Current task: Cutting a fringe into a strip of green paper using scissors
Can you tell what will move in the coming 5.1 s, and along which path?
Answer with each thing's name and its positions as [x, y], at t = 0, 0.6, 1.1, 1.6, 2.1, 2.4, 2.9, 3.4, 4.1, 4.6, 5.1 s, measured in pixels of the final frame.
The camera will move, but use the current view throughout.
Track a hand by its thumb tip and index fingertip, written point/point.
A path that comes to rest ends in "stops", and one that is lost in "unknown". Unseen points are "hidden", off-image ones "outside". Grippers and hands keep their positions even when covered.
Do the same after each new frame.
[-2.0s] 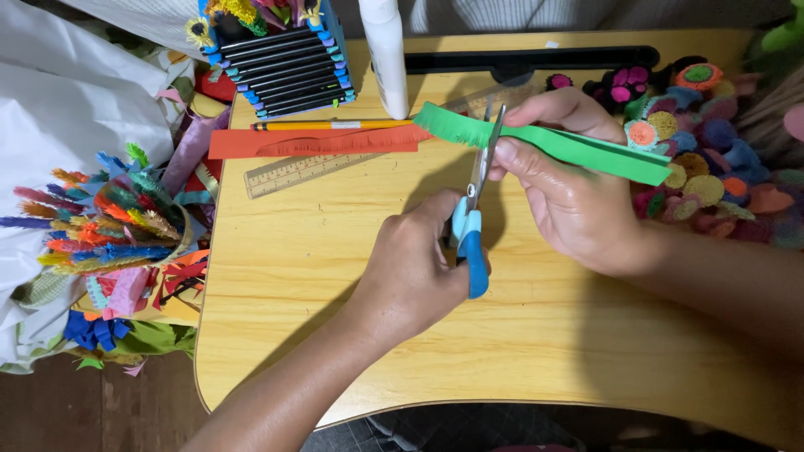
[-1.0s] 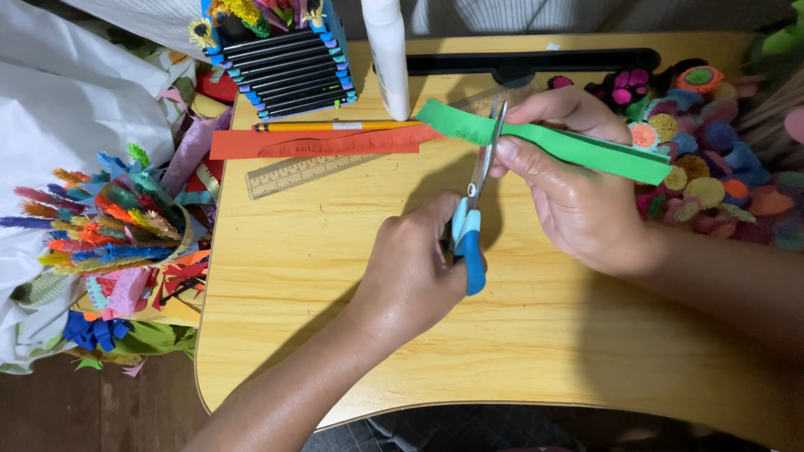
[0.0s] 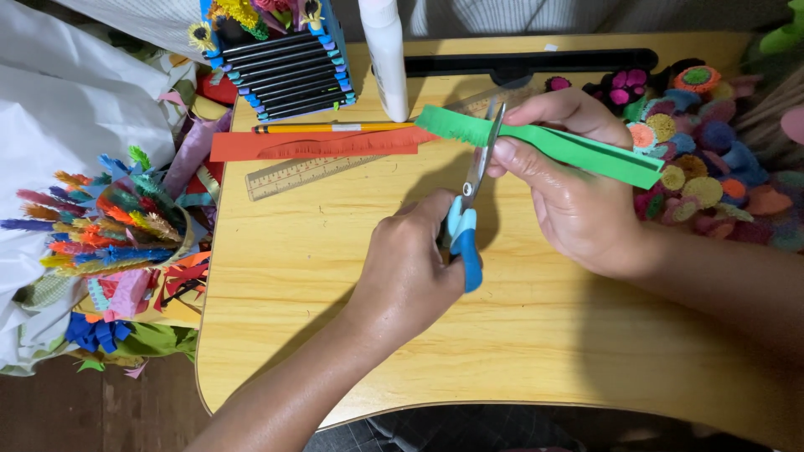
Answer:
green paper strip: [479, 131] [477, 138] [476, 134] [474, 135] [473, 132] [470, 139] [470, 136] [473, 135] [480, 123] [481, 108] [457, 145]
blue-handled scissors: [467, 202] [471, 208] [469, 205] [467, 204] [465, 204] [469, 207] [467, 207] [469, 206] [454, 200] [447, 273] [446, 269]
left hand: [459, 246]/[454, 237] [471, 264]/[465, 245] [465, 258]/[464, 240] [460, 257]/[456, 242] [453, 251]/[449, 241] [465, 263]/[457, 248] [461, 257]/[454, 246] [463, 252]/[457, 246] [464, 262]/[454, 243] [402, 304]/[399, 283] [427, 272]/[424, 258]
right hand: [498, 147]/[513, 123] [498, 154]/[510, 128] [499, 149]/[513, 125] [499, 151]/[511, 123] [497, 148]/[509, 124] [497, 154]/[509, 126] [497, 154]/[508, 126] [497, 152]/[510, 126] [505, 134]/[517, 114] [504, 119]/[518, 103] [462, 171]/[469, 143]

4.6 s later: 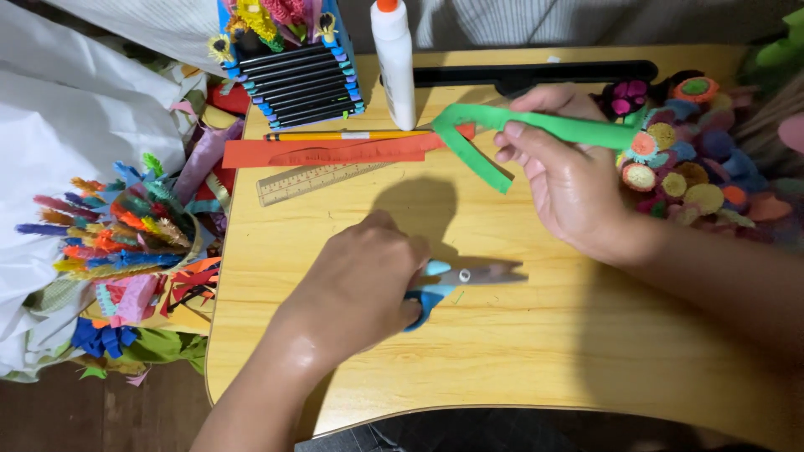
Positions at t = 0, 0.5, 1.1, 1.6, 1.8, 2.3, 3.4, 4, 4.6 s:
green paper strip: [486, 117] [463, 152] [405, 188] [457, 190] [457, 187] [454, 189] stops
left hand: [409, 307]/[406, 286] [434, 275]/[430, 262] [414, 174]/[394, 179] [461, 217]/[444, 203] [437, 189]/[447, 194] [440, 188]/[440, 201] [434, 184]/[440, 201] [440, 182]/[435, 201] [451, 199]/[435, 199]
right hand: [508, 127]/[522, 112] [468, 177]/[474, 150] [445, 252]/[423, 202] [466, 201]/[459, 200] [463, 198]/[457, 194] [453, 203]/[455, 205] stops

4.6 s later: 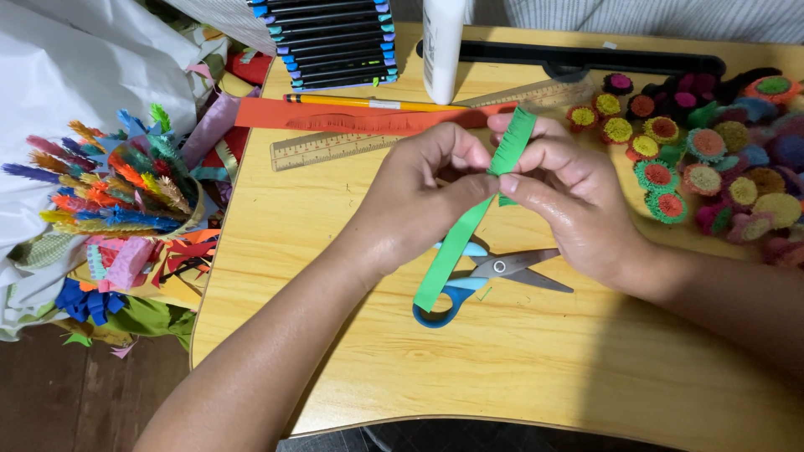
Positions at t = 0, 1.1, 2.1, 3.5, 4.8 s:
left hand: [501, 178]/[484, 176] [492, 172]/[485, 176] [485, 167]/[487, 166] [486, 143]/[475, 180] [496, 165]/[488, 183]

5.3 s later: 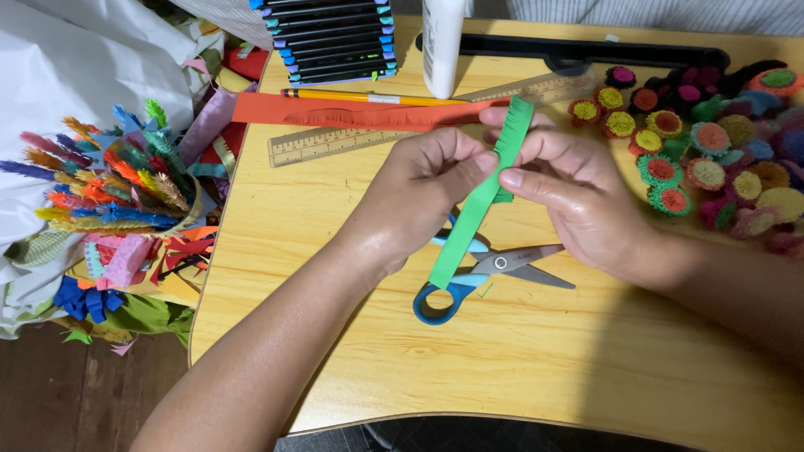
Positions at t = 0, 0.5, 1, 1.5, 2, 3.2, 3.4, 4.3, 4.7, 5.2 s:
left hand: [493, 159]/[491, 178] [491, 152]/[495, 170] [500, 159]/[490, 178] [482, 139]/[480, 175] [492, 146]/[485, 180] [498, 145]/[491, 172] [501, 159]/[484, 181] [494, 151]/[490, 174] [498, 174]/[488, 181] [498, 171]/[482, 184]
right hand: [503, 179]/[503, 176] [502, 181]/[495, 168] [509, 178]/[497, 170] [502, 182]/[490, 173] [509, 178]/[504, 172] [505, 181]/[506, 172] [511, 174]/[518, 176] [511, 174]/[519, 179] [506, 177]/[512, 182] [504, 180]/[511, 182]

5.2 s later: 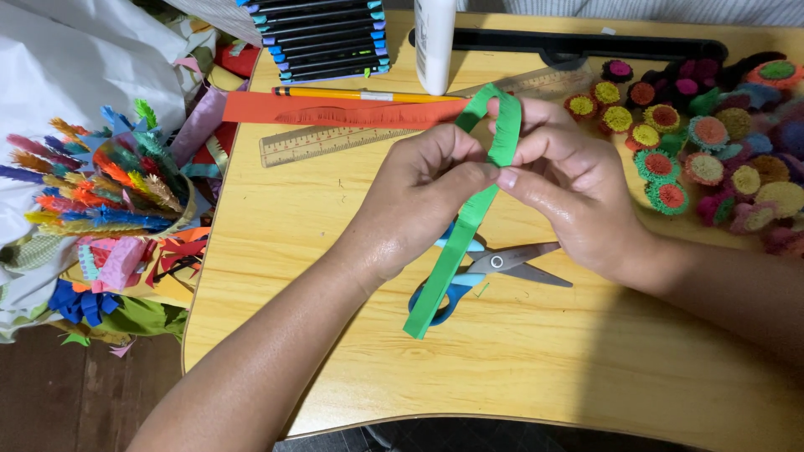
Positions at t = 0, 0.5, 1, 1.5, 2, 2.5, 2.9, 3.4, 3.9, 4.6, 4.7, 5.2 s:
green paper strip: [504, 146] [503, 146] [503, 145] [504, 141] [509, 128] [510, 136] [511, 141] [476, 115] [477, 135] [492, 105] [489, 106] [486, 100]
left hand: [493, 167]/[477, 180] [497, 171]/[478, 179] [492, 155]/[481, 176] [483, 135]/[469, 173] [485, 146]/[474, 175] [490, 160]/[482, 179] [508, 214]/[498, 199] [500, 143]/[469, 145] [522, 157]/[515, 154] [437, 299]/[455, 245] [437, 296]/[473, 232] [421, 282]/[452, 265]
right hand: [499, 176]/[506, 178] [498, 177]/[505, 179] [495, 175]/[503, 179] [499, 170]/[493, 168] [502, 169]/[496, 162] [506, 169]/[496, 156] [510, 165]/[503, 153] [490, 227]/[504, 127] [531, 152]/[528, 125] [553, 107]/[552, 94] [550, 110]/[547, 96] [552, 102]/[546, 92]

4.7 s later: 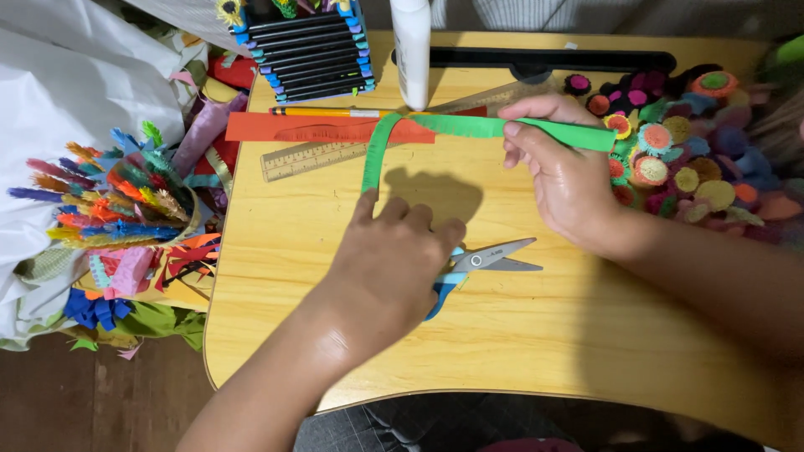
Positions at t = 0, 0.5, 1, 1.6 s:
green paper strip: [459, 126] [457, 120] [489, 112] [502, 75]
blue-handled scissors: [465, 262] [460, 259] [468, 116] [491, 170]
left hand: [422, 289]/[451, 233] [407, 278]/[433, 262] [438, 192]/[463, 123] [501, 239]/[504, 178]
right hand: [510, 128]/[507, 117] [512, 121]/[507, 112] [512, 113]/[510, 103] [536, 85]/[545, 70]

